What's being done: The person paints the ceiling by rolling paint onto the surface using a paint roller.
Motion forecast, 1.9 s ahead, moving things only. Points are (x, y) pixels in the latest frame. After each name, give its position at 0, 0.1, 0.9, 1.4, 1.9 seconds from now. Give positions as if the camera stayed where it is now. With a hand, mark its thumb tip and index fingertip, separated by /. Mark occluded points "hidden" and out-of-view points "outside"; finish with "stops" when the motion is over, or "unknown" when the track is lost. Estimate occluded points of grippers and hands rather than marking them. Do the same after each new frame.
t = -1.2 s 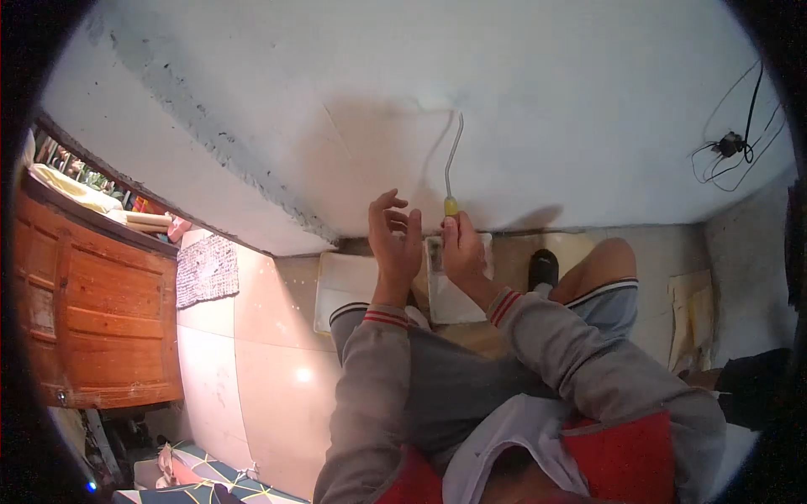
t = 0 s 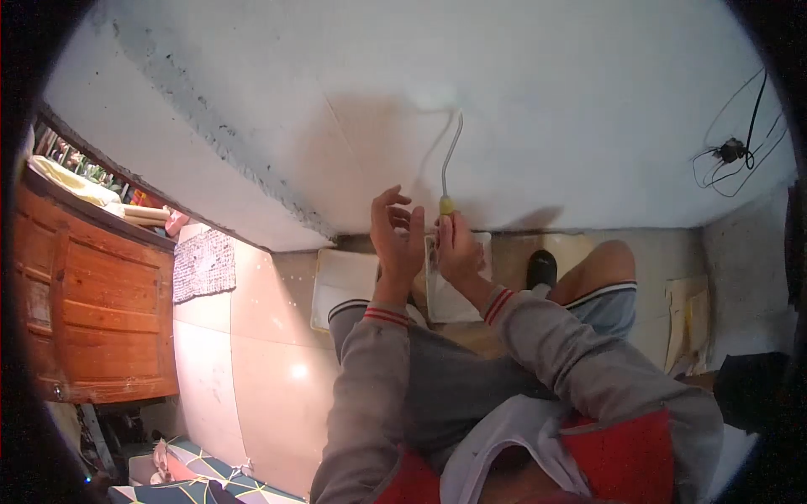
paint roller with yellow handle: (448, 159) (447, 181) (442, 22) (462, 113) (472, 139)
left hand: (419, 209)/(399, 187) (413, 208)/(396, 188) (413, 206)/(401, 190) (415, 205)/(413, 206) (426, 207)/(421, 210)
right hand: (443, 216)/(438, 226) (444, 232)/(441, 241) (448, 94)/(439, 109) (457, 182)/(453, 192) (476, 203)/(468, 214)

